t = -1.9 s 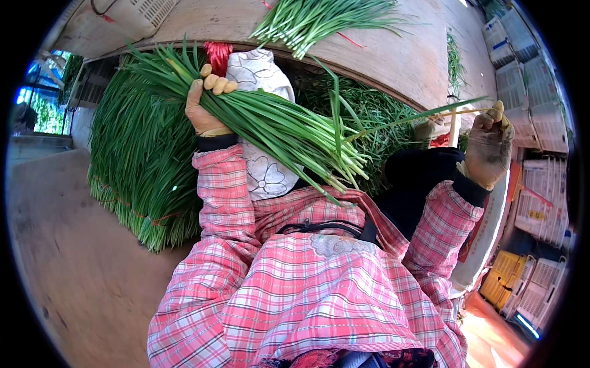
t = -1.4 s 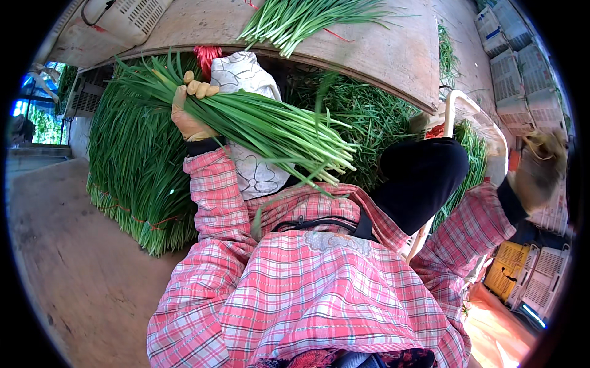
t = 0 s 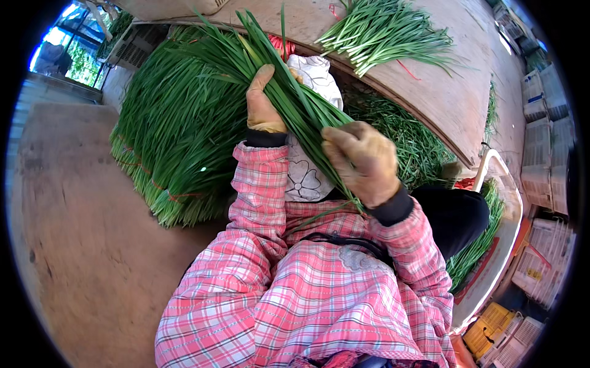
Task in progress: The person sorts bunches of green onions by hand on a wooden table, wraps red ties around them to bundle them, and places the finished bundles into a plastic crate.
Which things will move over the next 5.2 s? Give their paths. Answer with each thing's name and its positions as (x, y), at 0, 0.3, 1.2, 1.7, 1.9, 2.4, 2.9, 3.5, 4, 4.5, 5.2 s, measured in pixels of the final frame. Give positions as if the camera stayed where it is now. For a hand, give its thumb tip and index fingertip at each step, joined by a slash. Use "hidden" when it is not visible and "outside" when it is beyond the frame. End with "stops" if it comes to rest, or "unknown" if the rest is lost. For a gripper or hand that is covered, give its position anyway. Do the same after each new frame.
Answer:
bunch of green onions: (300, 109) (288, 90) (297, 115) (313, 117) (314, 117) (309, 125) (309, 119) (311, 111) (304, 121) (304, 120) (306, 126)
left hand: (271, 66)/(284, 54) (270, 68)/(286, 53) (270, 71)/(276, 53) (265, 67)/(266, 57) (253, 69)/(259, 60) (239, 74)/(245, 67) (235, 75)/(238, 77) (252, 68)/(260, 67) (225, 82)/(234, 75) (227, 82)/(233, 80) (229, 81)/(237, 77)
right hand: (334, 139)/(335, 126) (303, 120)/(307, 106) (349, 122)/(344, 117) (452, 160)/(450, 159) (424, 185)/(433, 169) (417, 202)/(418, 199) (403, 185)/(407, 185) (328, 149)/(330, 122) (387, 184)/(393, 170) (439, 197)/(444, 193) (392, 168)/(393, 168)

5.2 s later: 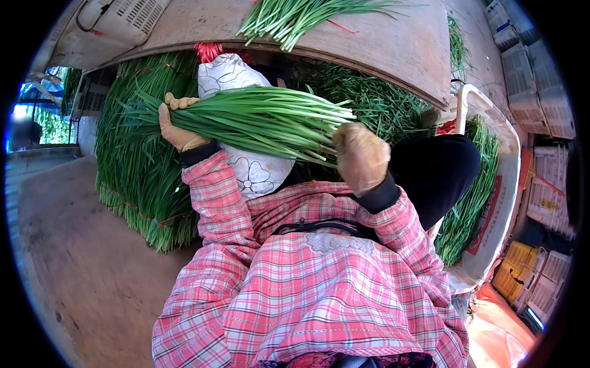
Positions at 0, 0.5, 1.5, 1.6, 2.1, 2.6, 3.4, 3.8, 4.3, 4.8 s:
right hand: (345, 135)/(345, 134) (350, 140)/(353, 136) (327, 119)/(323, 112) (331, 118)/(327, 111) (345, 136)/(354, 123) (385, 126)/(391, 127) (324, 140)/(332, 136) (370, 131)/(369, 134) (319, 148)/(333, 144) (335, 131)/(337, 116)

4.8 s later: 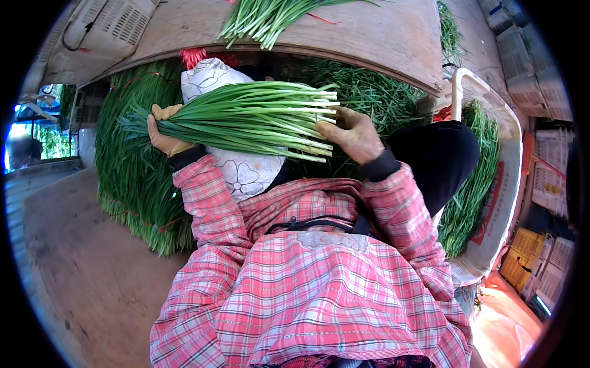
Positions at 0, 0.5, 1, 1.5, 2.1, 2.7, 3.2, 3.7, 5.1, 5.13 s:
bunch of green onions: (236, 118) (236, 120) (234, 125) (234, 128) (229, 127) (230, 126) (231, 128) (231, 133) stops
left hand: (151, 116)/(157, 117) (149, 121)/(154, 123) (148, 121)/(154, 124) (148, 125)/(152, 128) (146, 126)/(152, 126) (144, 125)/(151, 125) (144, 129)/(150, 133) stops
right hand: (320, 127)/(324, 111) (326, 131)/(332, 106) (339, 111)/(338, 103) (381, 124)/(386, 122) (308, 127)/(322, 127) (322, 118)/(326, 119) (354, 125)/(345, 112) (367, 152)/(367, 150) (338, 139)/(338, 121) (331, 143)/(331, 123)

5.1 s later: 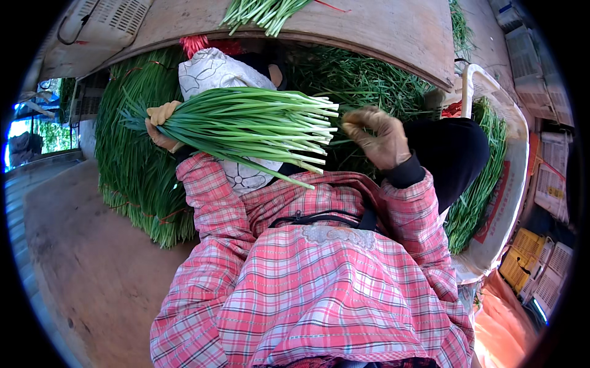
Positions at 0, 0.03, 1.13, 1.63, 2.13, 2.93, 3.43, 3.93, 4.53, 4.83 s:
bunch of green onions: (236, 123) (236, 123) (236, 127) (235, 126) (235, 127) (234, 123) (240, 115) (243, 101) (242, 87) (238, 96)
left hand: (147, 121)/(154, 125) (147, 121)/(154, 125) (147, 125)/(156, 129) (146, 120)/(155, 124) (148, 123)/(156, 127) (151, 123)/(156, 127) (152, 113)/(157, 117) (156, 110)/(159, 104) (154, 105)/(161, 98) (155, 115)/(161, 108)
right hand: (346, 132)/(347, 113) (339, 135)/(339, 115) (395, 131)/(395, 121) (309, 140)/(297, 131) (362, 145)/(366, 132) (343, 129)/(344, 108) (318, 120)/(313, 116) (327, 139)/(312, 107) (319, 114)/(307, 114) (365, 131)/(358, 127)

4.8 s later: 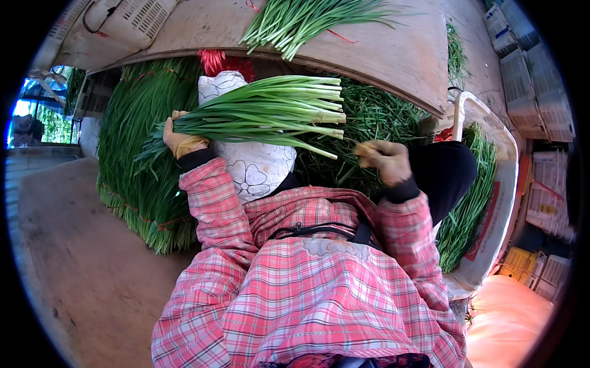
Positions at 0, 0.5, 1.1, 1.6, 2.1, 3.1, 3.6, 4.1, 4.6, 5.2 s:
bunch of green onions: (247, 112) (243, 113) (238, 124) (243, 124) (245, 130) (245, 134) (244, 133) (245, 132) (244, 132) (238, 143)
left hand: (167, 119)/(174, 113) (164, 117)/(171, 112) (159, 120)/(166, 115) (163, 121)/(167, 113) (166, 119)/(171, 122) (165, 122)/(170, 126) (163, 118)/(170, 124) (165, 119)/(170, 122) (165, 118)/(170, 120) (162, 122)/(165, 127)
right hand: (363, 151)/(358, 148) (329, 126)/(325, 121) (297, 170)/(308, 168) (352, 148)/(352, 135) (362, 144)/(365, 138) (386, 143)/(390, 139) (320, 148)/(318, 139) (310, 144)/(311, 135) (321, 142)/(321, 135) (301, 167)/(304, 147)

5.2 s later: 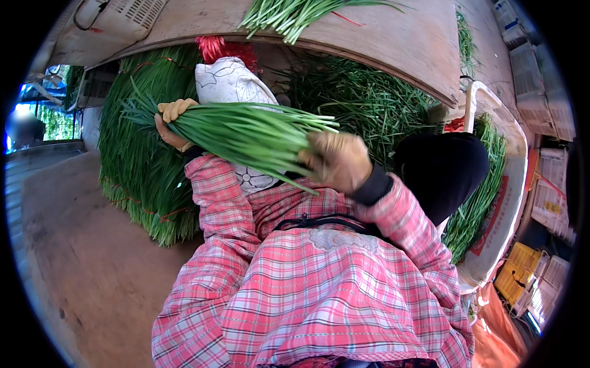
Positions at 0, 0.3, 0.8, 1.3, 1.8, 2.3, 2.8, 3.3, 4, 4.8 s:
bunch of green onions: (240, 133) (234, 149) (223, 153) (223, 156) (229, 141) (239, 135) (235, 81) (378, 101) (379, 77) (379, 75)
left hand: (159, 115)/(163, 120) (149, 128)/(152, 125) (127, 141)/(133, 145) (109, 135)/(125, 143) (123, 112)/(129, 110) (133, 89)/(140, 87) (155, 10)/outside (462, 8)/(451, 14) (349, 131)/(355, 131) (347, 150)/(357, 139)
right hand: (307, 158)/(310, 137) (314, 195)/(313, 179) (352, 167)/(356, 165) (325, 147)/(317, 140) (369, 137)/(365, 119) (339, 152)/(342, 149) (369, 145)/(377, 110) (370, 119)/(355, 87) (367, 115)/(365, 108) (400, 98)/(406, 83)

